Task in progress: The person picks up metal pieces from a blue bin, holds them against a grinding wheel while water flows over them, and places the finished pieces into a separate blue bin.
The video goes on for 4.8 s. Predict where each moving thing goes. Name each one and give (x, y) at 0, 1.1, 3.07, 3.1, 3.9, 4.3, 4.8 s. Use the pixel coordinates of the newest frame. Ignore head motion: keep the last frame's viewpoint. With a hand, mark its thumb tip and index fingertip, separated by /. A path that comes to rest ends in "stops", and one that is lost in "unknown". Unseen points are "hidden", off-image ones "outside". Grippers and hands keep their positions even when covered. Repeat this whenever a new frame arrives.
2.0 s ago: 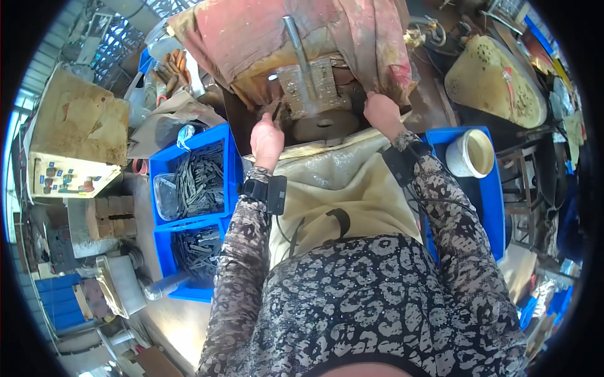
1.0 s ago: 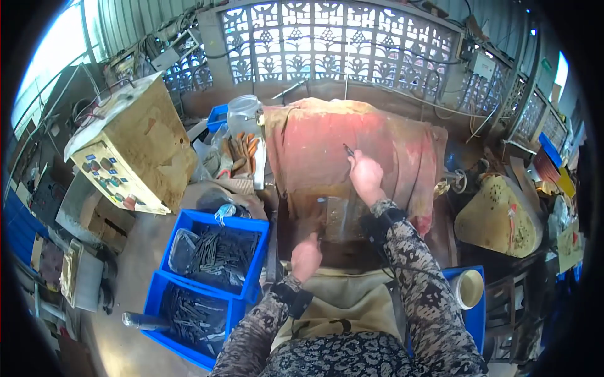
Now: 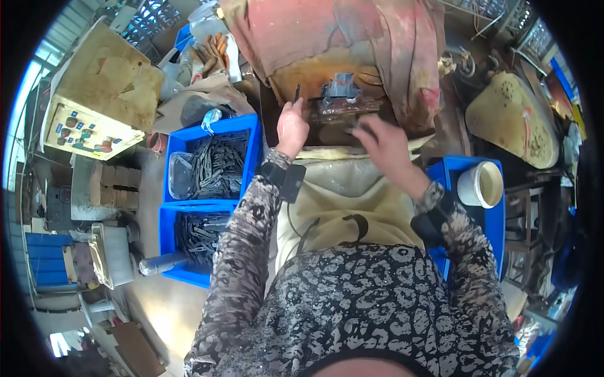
hinged metal clamp plate with lever handle: (350, 115) (350, 115) (350, 115) (350, 115) (359, 128) (348, 86) (345, 87)
bunch of dark metal strips with shiny ground tips: (361, 130) (364, 115) (387, 108) (387, 109) (395, 106) stops
thin dark metal strip: (296, 94) (339, 112) (335, 108) (335, 108) (369, 144) (333, 37) (323, 27)
left hand: (297, 118)/(301, 99) (344, 130)/(337, 132) (320, 122)/(331, 116) (319, 121)/(329, 116) (358, 169)/(375, 155) (346, 59)/(339, 50) (341, 42)/(335, 37)
right hand: (356, 133)/(362, 123) (359, 108)/(357, 105) (387, 119)/(392, 119) (387, 119)/(391, 119) (393, 116)/(395, 114) (390, 116)/(391, 113) (385, 115)/(384, 110)

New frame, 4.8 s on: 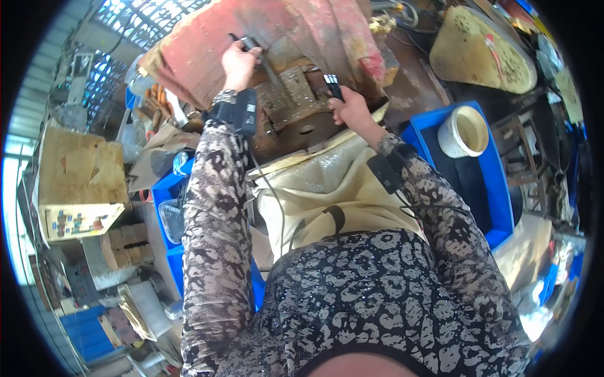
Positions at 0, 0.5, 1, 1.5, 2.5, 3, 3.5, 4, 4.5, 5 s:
thin dark metal strip: (238, 41) (230, 64) (243, 115) (244, 116) (261, 110) stops
left hand: (260, 49)/(253, 45) (244, 80)/(242, 66) (251, 129)/(252, 118) (248, 127)/(251, 118) (267, 130)/(271, 119) stops
right hand: (330, 102)/(328, 96) (325, 101)/(329, 103) (326, 112)/(326, 111) (323, 111)/(324, 107) (335, 96)/(341, 97) stops

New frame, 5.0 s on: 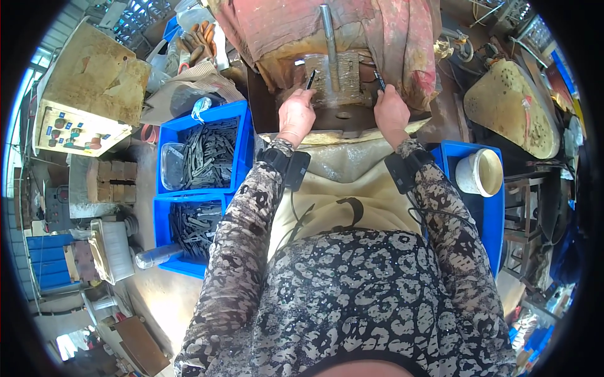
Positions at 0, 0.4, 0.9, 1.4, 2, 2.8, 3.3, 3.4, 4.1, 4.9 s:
bunch of dark metal strips with shiny ground tips: (380, 81) (380, 81) (380, 81) (380, 82) (381, 82) (377, 47) outside outside outside outside
right hand: (380, 92)/(386, 95) (379, 91)/(386, 95) (379, 92)/(385, 96) (378, 92)/(385, 95) (379, 92)/(386, 94) (373, 55)/(382, 61) (321, 2)/outside (320, 2)/outside (320, 1)/outside outside

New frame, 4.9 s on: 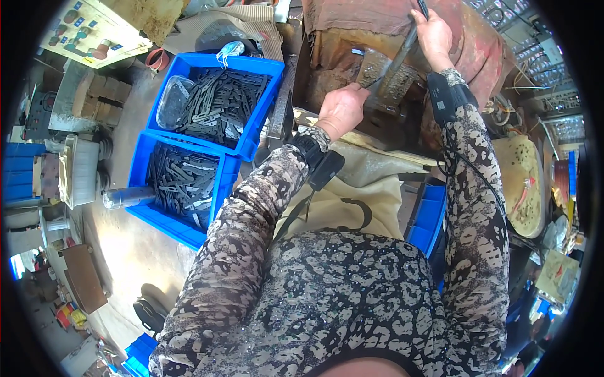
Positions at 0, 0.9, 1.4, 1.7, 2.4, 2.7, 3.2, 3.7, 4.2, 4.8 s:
hinged metal clamp plate with lever handle: (388, 74) (389, 84) (394, 132) (395, 133) (405, 146) (405, 146) (399, 134) (389, 129) (382, 125) (373, 96)
bunch of dark metal strips with shiny ground tips: (423, 8) (421, 31) (383, 172) (379, 175) (404, 113) (411, 125) (393, 165) (374, 179) (374, 178) (422, 88)
thin dark metal strip: (372, 83) (353, 71) (358, 85) (360, 91) (381, 105) (354, 71) (366, 88) (367, 97) hidden hidden
left hand: (359, 103)/(365, 98) (345, 89)/(353, 84) (334, 87)/(338, 89) (335, 95)/(334, 97) (370, 125)/(375, 117) (338, 83)/(349, 66) (346, 87)/(359, 85) (342, 91)/(362, 91) (342, 95)/(361, 95) (293, 77)/(302, 61)
right hand: (414, 11)/(422, 11) (412, 37)/(414, 37) (378, 170)/(384, 163) (370, 178)/(374, 173) (401, 108)/(399, 102) (403, 129)/(401, 126) (385, 171)/(390, 152) (368, 183)/(371, 170) (369, 182)/(371, 170) (406, 95)/(412, 85)

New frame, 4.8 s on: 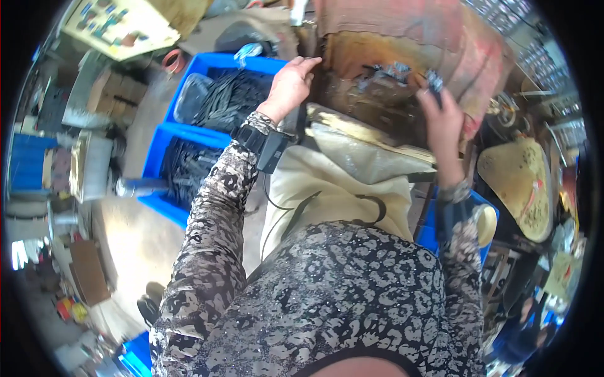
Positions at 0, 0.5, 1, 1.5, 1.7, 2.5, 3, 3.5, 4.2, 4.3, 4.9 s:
hinged metal clamp plate with lever handle: (389, 94) (403, 73) (407, 75) (399, 73) stops
bunch of dark metal strips with shiny ground tips: (435, 87) (433, 15) (440, 23) (416, 96) (411, 106) (434, 109) (434, 119) hidden hidden hidden (435, 124)
left hand: (311, 76)/(320, 60) (260, 130)/(264, 120) (305, 121)/(310, 114) (385, 85)/(386, 79) (399, 86)/(403, 88) (252, 98)/(254, 95) (209, 153)/(209, 150) (257, 119)/(255, 118) (265, 114)/(265, 113) (265, 113)/(266, 112) (247, 122)/(255, 115)
right hand: (421, 93)/(426, 84) (420, 18)/(422, 20) (428, 26)/(428, 27) (423, 92)/(401, 81) (414, 99)/(396, 95) (425, 109)/(431, 110) (429, 117)/(434, 117) (429, 118)/(439, 115) (426, 119)/(436, 121) (426, 119)/(436, 121) (430, 124)/(437, 121)

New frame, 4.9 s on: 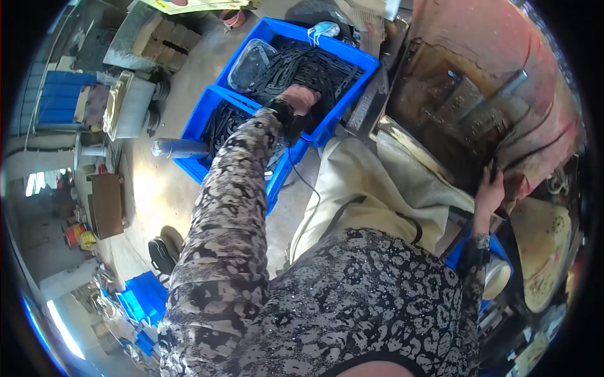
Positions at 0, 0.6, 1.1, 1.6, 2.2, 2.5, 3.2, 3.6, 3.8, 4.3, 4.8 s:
bunch of dark metal strips with shiny ground tips: (493, 172) hidden hidden (490, 152) (502, 141) (535, 94) (518, 59) stops
small handful of dark unground metal strips: hidden (329, 60) (421, 92) (430, 96) (440, 100) (445, 102) (442, 95) (436, 101) (435, 100) (435, 102) hidden
left hand: (306, 104)/(316, 99) (322, 66)/(321, 56) (404, 71)/(400, 75) (437, 89)/(425, 92) (453, 119)/(455, 123) (435, 112)/(428, 110) (424, 120)/(436, 101) (420, 122)/(431, 115) stops
right hand: (488, 170)/(495, 169) (487, 162)/(499, 162) (487, 165)/(496, 167) (476, 154)/(473, 150) (487, 141)/(492, 131) (525, 87)/(532, 85) (510, 60)/(516, 65) (510, 59)/(516, 64) stops

